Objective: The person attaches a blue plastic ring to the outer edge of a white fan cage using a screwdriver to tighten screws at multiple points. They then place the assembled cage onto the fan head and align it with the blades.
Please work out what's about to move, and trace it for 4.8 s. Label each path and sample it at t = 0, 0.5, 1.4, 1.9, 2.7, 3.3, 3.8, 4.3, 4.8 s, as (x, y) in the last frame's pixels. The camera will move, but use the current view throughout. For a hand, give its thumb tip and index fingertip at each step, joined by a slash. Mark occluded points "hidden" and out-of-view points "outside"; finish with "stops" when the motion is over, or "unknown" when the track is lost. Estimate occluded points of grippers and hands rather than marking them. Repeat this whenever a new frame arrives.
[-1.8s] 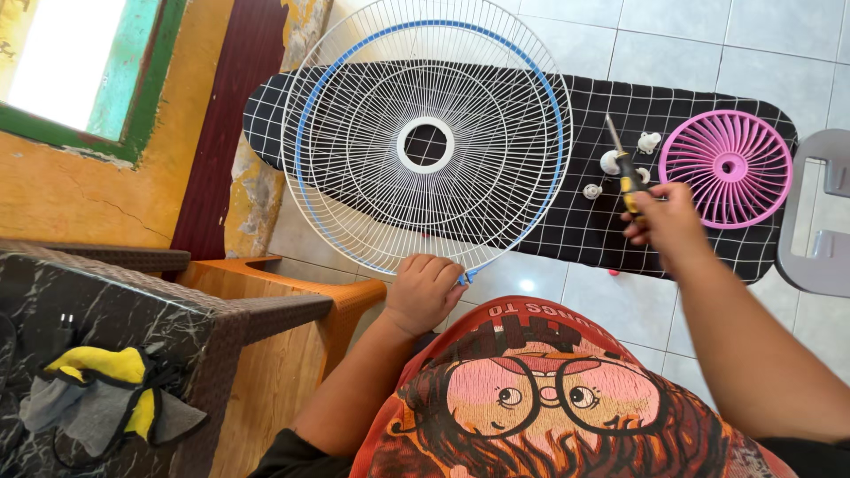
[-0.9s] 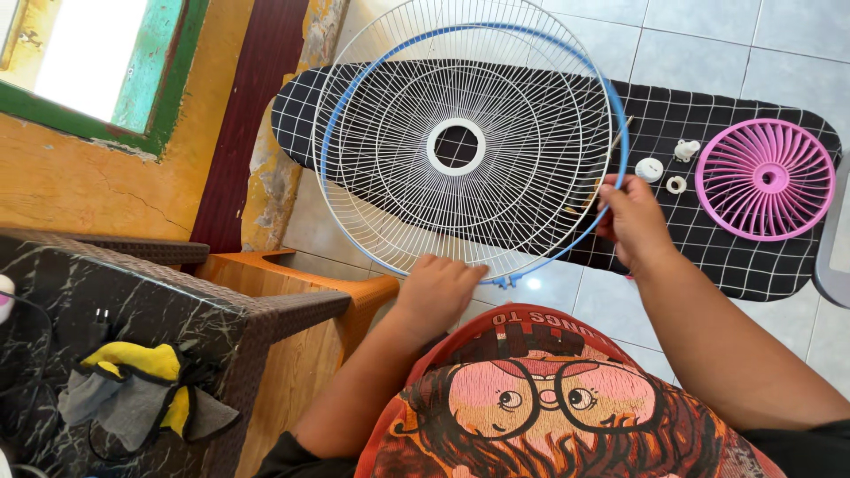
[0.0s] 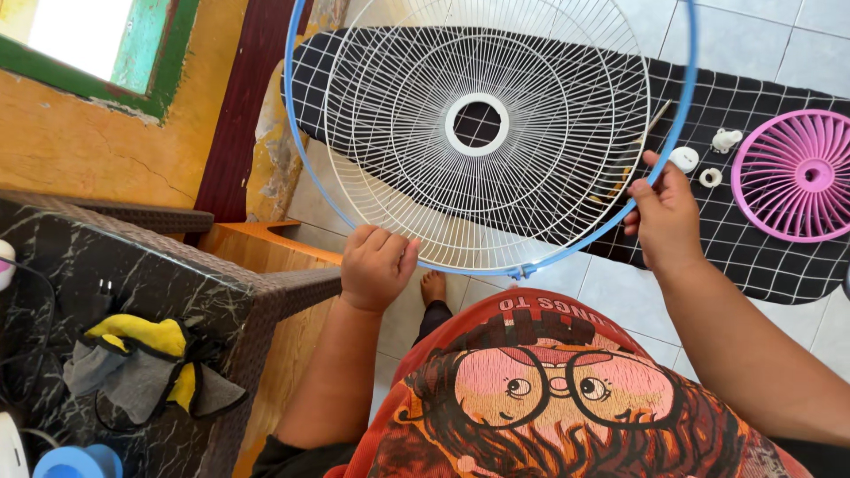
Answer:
blue plastic ring: (489, 82) (481, 101) (481, 107) (487, 98) stops
left hand: (415, 240)/(406, 248) (407, 240)/(396, 247) (329, 184)/(311, 141) (324, 131)/(309, 98) (327, 119)/(322, 98) (328, 114)/(322, 120) (341, 136)/(325, 118) (328, 127)/(323, 125) (329, 121)/(321, 121)
right hand: (634, 182)/(644, 155) (628, 172)/(636, 147) (625, 164)/(630, 147) (624, 165)/(629, 148) (642, 101)/(645, 96) (635, 100)/(641, 94) (626, 135)/(627, 130) (629, 125)/(631, 122) (629, 118)/(642, 118)

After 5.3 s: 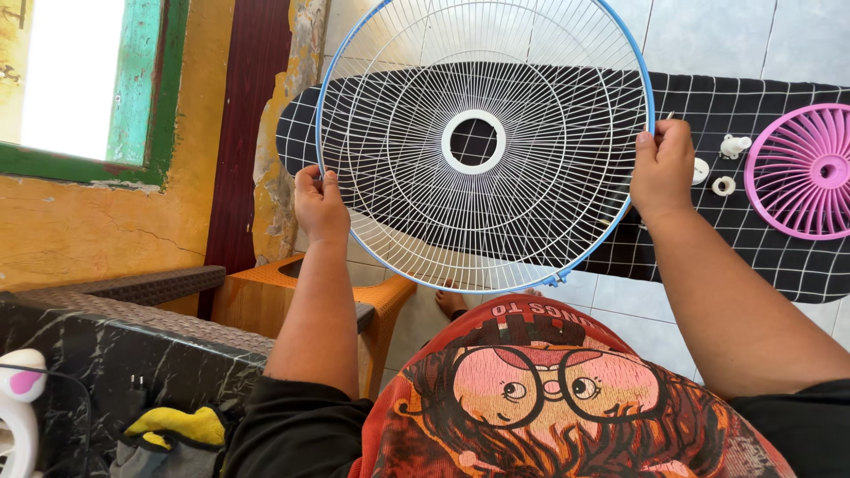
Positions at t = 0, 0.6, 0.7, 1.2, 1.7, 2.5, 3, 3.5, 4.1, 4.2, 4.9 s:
black and yellow screwdriver: (651, 156) (651, 156) (651, 156) (651, 156) (651, 156) (651, 156) (651, 156) (651, 156) (651, 156) (648, 171) (741, 202)
left hand: (330, 172)/(324, 173) (330, 175)/(323, 166) (331, 173)/(324, 163) (328, 163)/(324, 156) (328, 159)/(327, 153) (328, 157)/(329, 151) (328, 162)/(325, 159) (427, 204)/(392, 164) (544, 283)/(596, 264) (543, 282)/(589, 262) (538, 282)/(557, 271)
right hand: (643, 132)/(652, 130) (646, 130)/(659, 125) (646, 127)/(660, 121) (645, 115)/(656, 108) (648, 119)/(655, 117) (645, 112)/(650, 121) (640, 120)/(649, 126) (640, 127)/(644, 132) (633, 189)/(629, 175) (624, 197)/(620, 184) (775, 231)/(786, 209)

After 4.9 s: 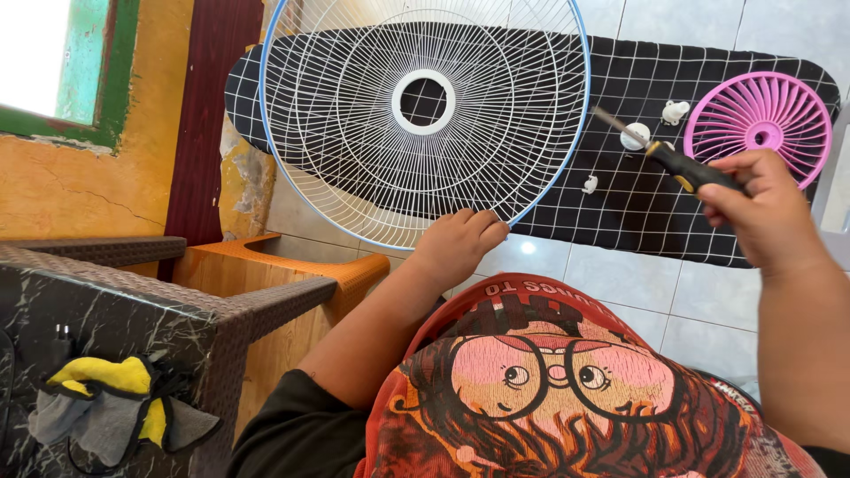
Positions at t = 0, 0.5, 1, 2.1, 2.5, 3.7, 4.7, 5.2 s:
black and yellow screwdriver: (668, 157) (602, 222) (592, 216) (581, 205) (576, 202) (576, 195) (577, 183) (576, 188)
right hand: (704, 190)/(715, 169) (648, 220)/(637, 207) (635, 206)/(624, 197) (618, 174)/(609, 183) (622, 152)/(610, 164) (611, 163)/(604, 161) (635, 136)/(604, 129) (622, 135)/(601, 135)

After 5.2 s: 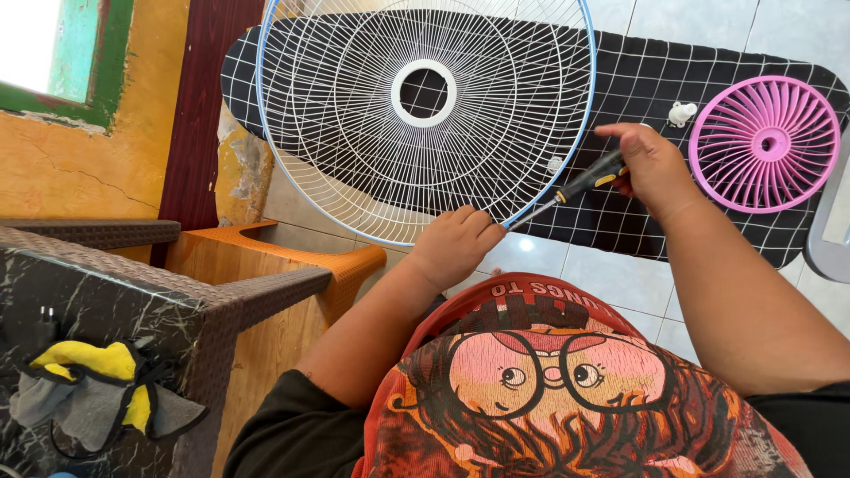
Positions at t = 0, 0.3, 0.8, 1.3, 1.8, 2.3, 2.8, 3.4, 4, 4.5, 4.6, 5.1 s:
right hand: (625, 135)/(604, 134) (624, 150)/(611, 157) (616, 132)/(608, 112) (620, 143)/(608, 159) (621, 171)/(613, 148) (616, 142)/(599, 150) (613, 151)/(607, 164) (620, 158)/(612, 156) (624, 153)/(610, 147) (626, 143)/(615, 129) (626, 149)/(619, 134) (623, 149)/(612, 142)

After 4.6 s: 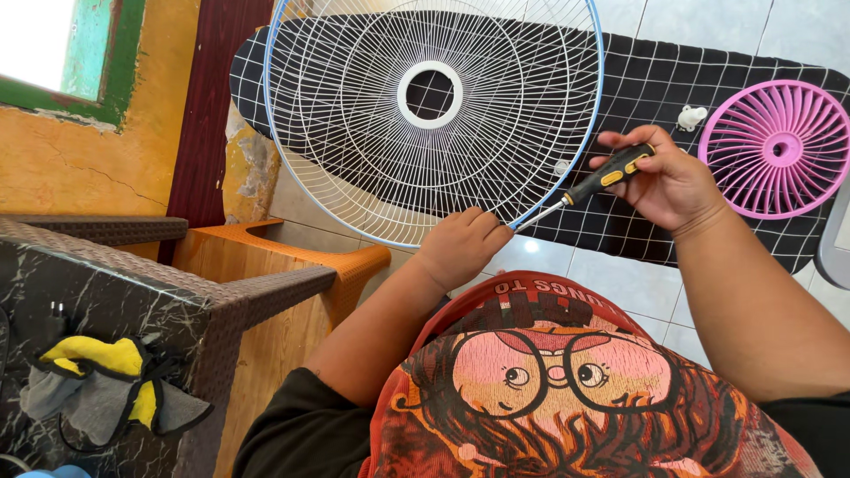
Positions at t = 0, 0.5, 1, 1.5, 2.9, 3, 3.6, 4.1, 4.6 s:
right hand: (634, 152)/(627, 137) (631, 152)/(619, 145) (640, 142)/(610, 147) (639, 144)/(613, 148) (634, 154)/(625, 156) (635, 147)/(626, 164) (633, 158)/(619, 159) (626, 176)/(632, 151) (634, 162)/(611, 176)

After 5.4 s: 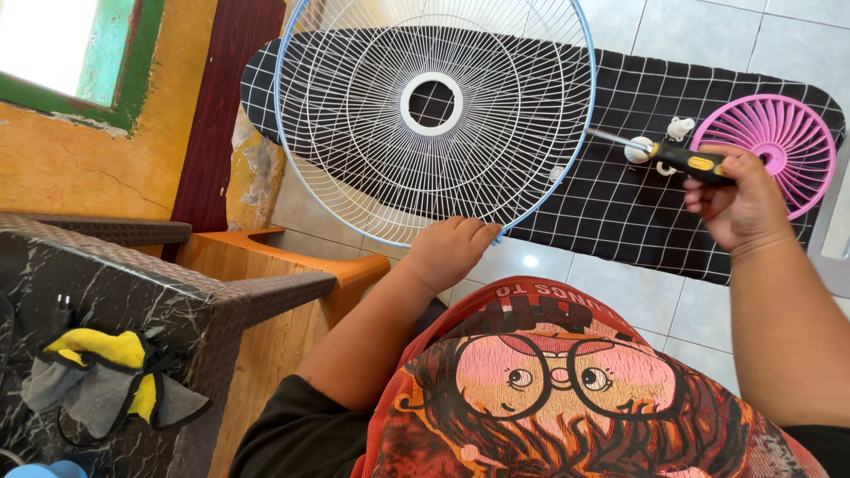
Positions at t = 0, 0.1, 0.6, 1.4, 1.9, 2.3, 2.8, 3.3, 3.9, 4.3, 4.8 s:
white wire fan cage: (433, 101) (432, 100) (432, 103) (435, 104) (439, 102) (444, 110) (446, 114) (445, 114) stops
blue plastic ring: (436, 89) (435, 88) (436, 89) (442, 91) (451, 91) (456, 105) (458, 113) (454, 113) (447, 116) (449, 119) (455, 116)
black and yellow screwdriver: (664, 154) (660, 137) (610, 148) (612, 183) (612, 183) hidden hidden hidden hidden hidden hidden
left hand: (480, 244)/(497, 226) (481, 244)/(495, 225) (479, 259)/(472, 231) (314, 186)/(297, 159) (301, 115)/(297, 113) (302, 96)/(294, 92) (303, 107)/(292, 96) (305, 98)/(292, 92) (302, 64)/(291, 58) (333, 2)/(327, 2) (310, 44)/(312, 47)
right hand: (727, 161)/(709, 157) (711, 163)/(697, 143) (607, 196)/(631, 168) (582, 126)/(598, 115) (585, 68)/(603, 60) (585, 50)/(605, 41) (565, 31)/(588, 20) outside outside outside (550, 23)/(566, 1)

